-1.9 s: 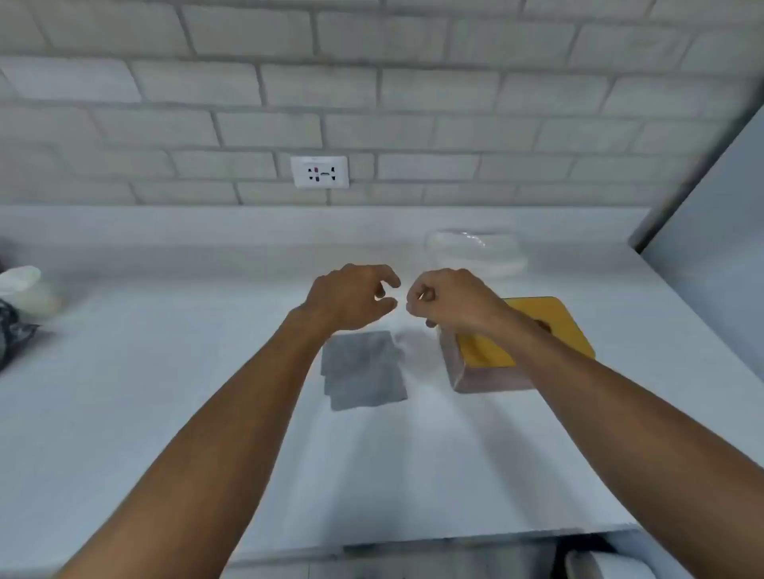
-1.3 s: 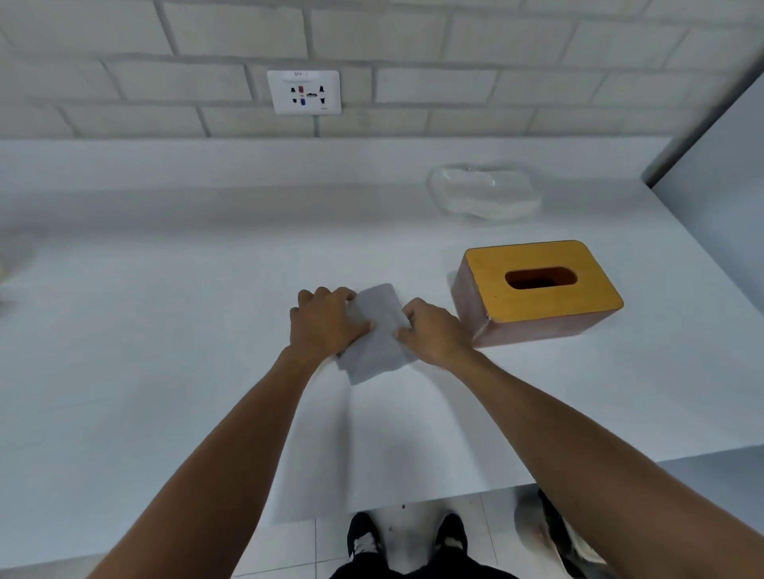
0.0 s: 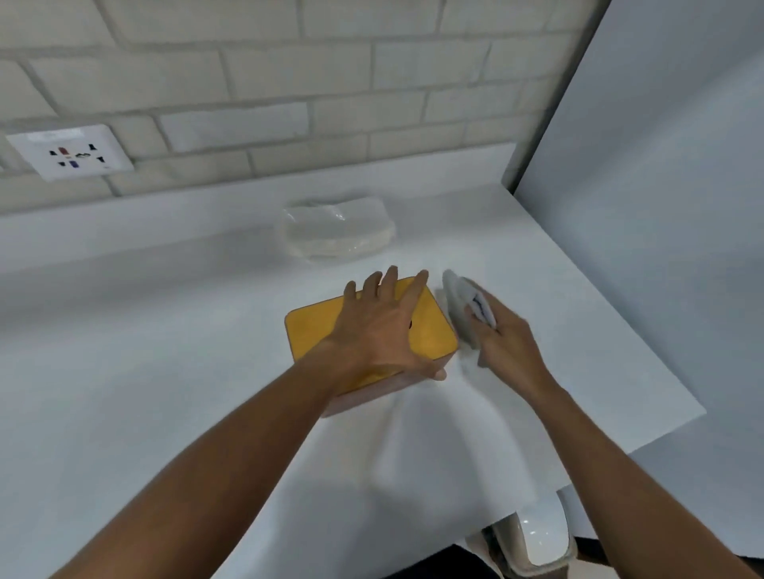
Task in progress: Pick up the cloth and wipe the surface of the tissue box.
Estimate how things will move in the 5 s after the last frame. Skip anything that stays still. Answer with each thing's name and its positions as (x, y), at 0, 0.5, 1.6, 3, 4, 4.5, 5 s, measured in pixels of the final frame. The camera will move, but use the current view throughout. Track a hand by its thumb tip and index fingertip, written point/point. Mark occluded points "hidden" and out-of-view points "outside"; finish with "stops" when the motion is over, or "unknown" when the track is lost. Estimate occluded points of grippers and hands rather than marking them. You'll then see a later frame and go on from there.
gray cloth: (466, 307) (458, 244) (344, 207) (358, 204) (370, 210) (323, 216) (326, 224)
brown tissue box with yellow lid: (370, 343) (375, 302) (369, 288) (373, 291) (372, 292) (371, 297) (370, 299)
left hand: (447, 371)/(421, 270) (430, 314)/(388, 200) (374, 293)/(331, 203) (376, 292)/(324, 206) (375, 294)/(321, 208) (385, 291)/(342, 227) (379, 293)/(350, 241)
right hand: (465, 302)/(459, 280) (452, 234)/(437, 235) (340, 218)/(325, 212) (346, 211)/(344, 208) (371, 225)/(358, 211) (325, 234)/(312, 241) (333, 242)/(312, 243)

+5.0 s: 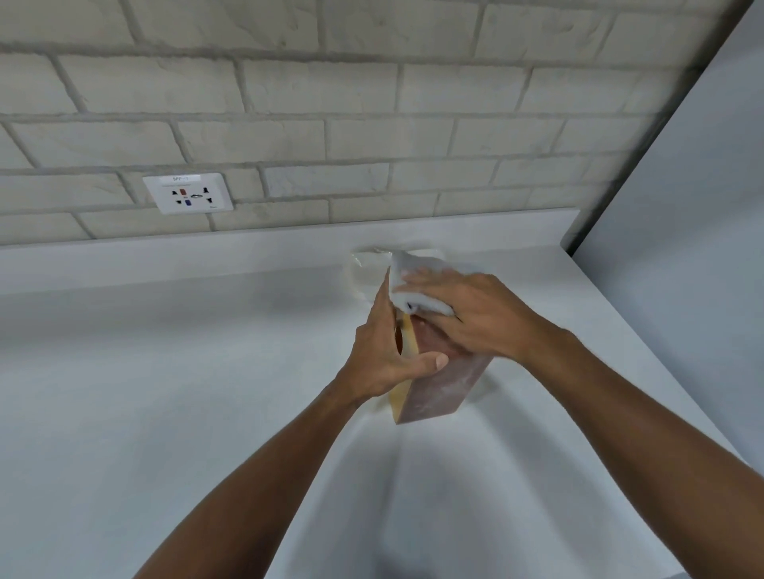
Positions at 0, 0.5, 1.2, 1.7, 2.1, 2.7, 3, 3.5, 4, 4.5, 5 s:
gray cloth: (418, 286) (421, 290) (459, 282) (447, 305) (466, 299) (462, 317) (470, 315) (452, 335) (484, 332) (471, 349) (500, 347)
left hand: (453, 353)/(424, 296) (452, 352)/(415, 281) (451, 356)/(398, 267) (454, 359)/(411, 270) (457, 355)/(404, 264) (459, 357)/(405, 264) (460, 356)/(404, 260) (459, 362)/(403, 263) stops
right hand: (416, 301)/(392, 296) (416, 307)/(395, 288) (462, 290)/(450, 271) (450, 323)/(429, 297) (469, 311)/(450, 285) (468, 336)/(442, 310) (482, 335)/(453, 308) (447, 367)/(414, 337) (495, 355)/(474, 315) (464, 382)/(446, 340) (504, 367)/(496, 328)

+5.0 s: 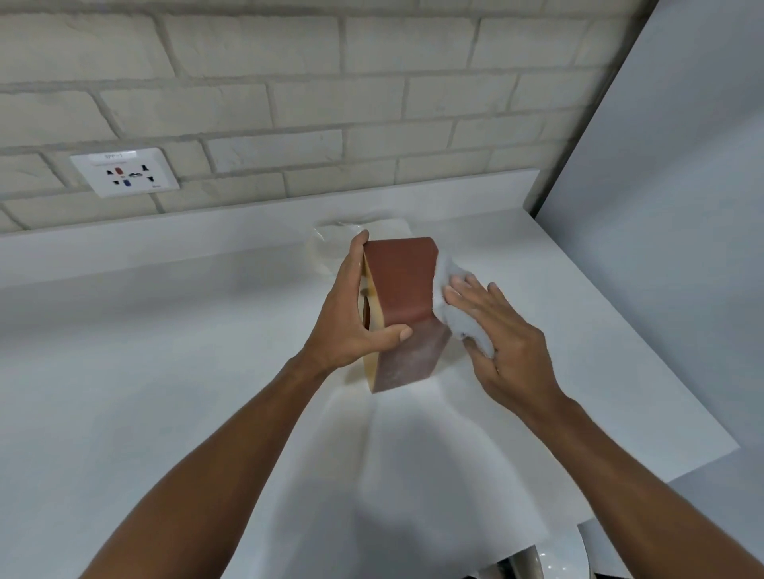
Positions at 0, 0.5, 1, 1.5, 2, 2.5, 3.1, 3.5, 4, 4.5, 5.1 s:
gray cloth: (457, 304) (441, 287) (440, 286) (453, 274) (397, 239) (419, 239) (428, 296) (443, 293) (492, 274) (424, 258) (397, 248)
right hand: (462, 324)/(452, 286) (440, 295)/(427, 272) (443, 301)/(421, 280) (451, 280)/(442, 253) (382, 238)/(377, 231) (406, 238)/(402, 234) (418, 332)/(392, 296) (447, 307)/(430, 271) (490, 256)/(476, 269) (416, 268)/(402, 245) (374, 268)/(359, 262)

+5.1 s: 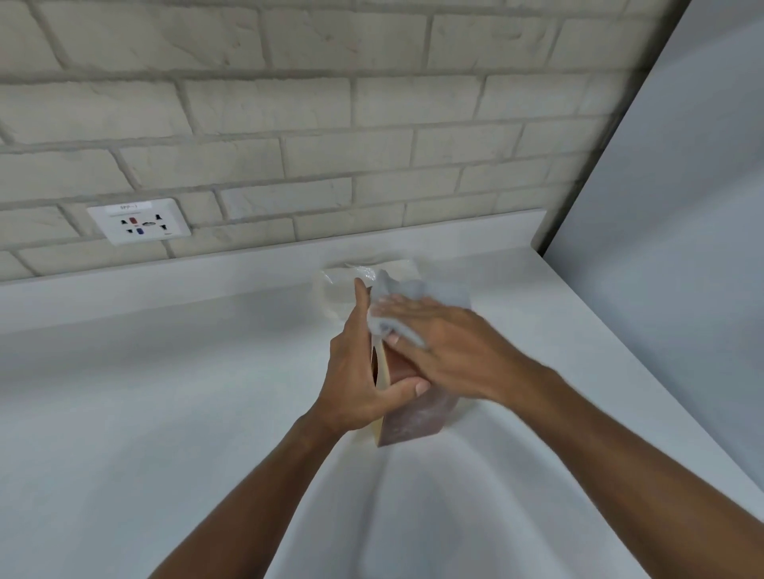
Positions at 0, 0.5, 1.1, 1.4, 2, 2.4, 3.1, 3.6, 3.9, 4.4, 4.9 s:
gray cloth: (408, 306) (491, 342) (506, 335) (486, 380) (453, 316) (406, 328) (398, 311) (401, 325) (405, 331) (410, 324) (407, 336)
brown tissue box with yellow lid: (413, 371) (419, 367) (411, 370) (409, 369) (402, 363) (401, 361) (403, 365) stops
left hand: (425, 372)/(362, 278) (437, 385)/(367, 274) (413, 368)/(364, 280) (408, 369)/(363, 282) (408, 336)/(361, 266) (408, 342)/(365, 273) (389, 353)/(367, 288) (389, 356)/(376, 307) (411, 341)/(376, 295) (406, 362)/(377, 288) (378, 296)/(378, 289)
right hand: (385, 327)/(369, 318) (493, 310)/(488, 344) (493, 322)/(475, 297) (480, 326)/(476, 350) (444, 308)/(432, 274) (381, 362)/(365, 311) (386, 339)/(387, 287) (388, 354)/(361, 318) (394, 358)/(361, 330) (390, 338)/(370, 300) (396, 358)/(387, 311)

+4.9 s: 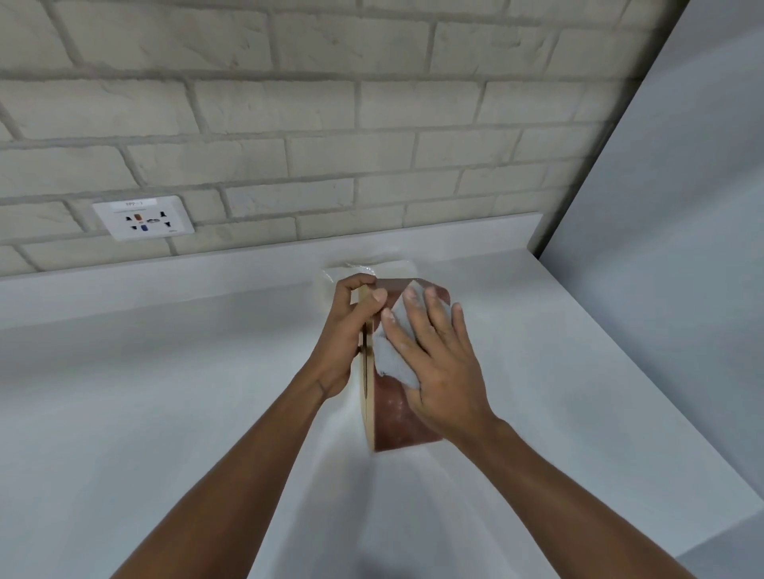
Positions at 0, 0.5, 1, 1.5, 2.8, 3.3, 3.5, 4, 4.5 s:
gray cloth: (409, 332) (420, 324) (430, 339) (425, 388) (425, 365) (416, 327) (410, 343) (422, 344) (423, 293)
brown tissue box with yellow lid: (406, 364) (401, 359) (402, 362) (404, 356) (404, 350) stops
left hand: (381, 293)/(381, 286) (396, 310)/(375, 278) (399, 319)/(374, 280) (395, 312)/(372, 279) (390, 300)/(371, 280) (386, 295)/(370, 282) (384, 293)/(368, 281) (392, 324)/(372, 274) (390, 316)/(368, 267)
right hand: (398, 353)/(390, 307) (432, 334)/(424, 289) (430, 349)/(427, 321) (413, 406)/(392, 381) (439, 371)/(401, 347) (404, 341)/(393, 308) (393, 364)/(384, 326) (431, 357)/(414, 323) (420, 320)/(409, 283)

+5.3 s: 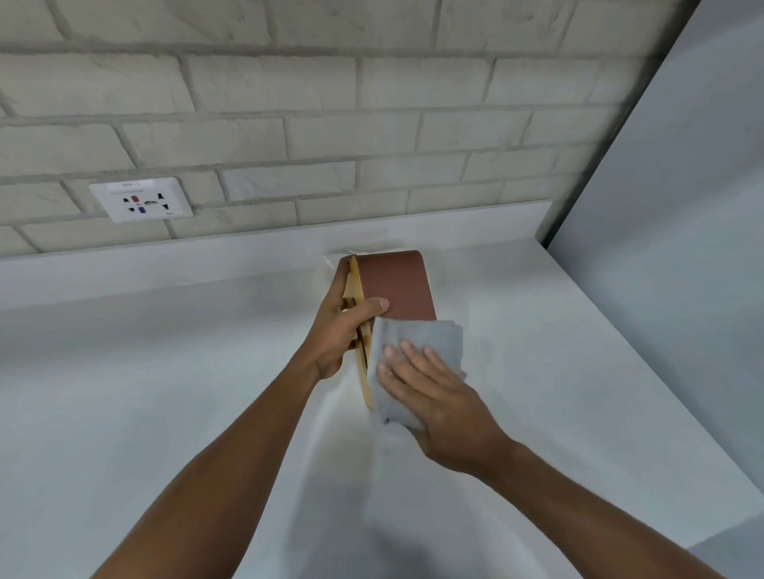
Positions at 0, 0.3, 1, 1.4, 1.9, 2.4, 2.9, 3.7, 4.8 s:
gray cloth: (414, 365) (423, 370) (435, 398) (422, 397) (411, 309) (417, 350) (406, 316) (399, 323) (407, 305)
left hand: (386, 301)/(361, 252) (383, 302)/(371, 265) (377, 293)/(362, 261) (383, 298)/(365, 262) (382, 300)/(366, 264) (379, 300)/(364, 262) (370, 277)/(367, 264) (366, 275)/(356, 267) (376, 299)/(351, 274)
right hand: (396, 403)/(385, 360) (405, 411)/(397, 367) (439, 422)/(410, 396) (431, 417)/(402, 389) (409, 328)/(406, 295) (412, 379)/(405, 342) (401, 349)/(397, 312) (387, 360)/(374, 319) (407, 325)/(401, 295)

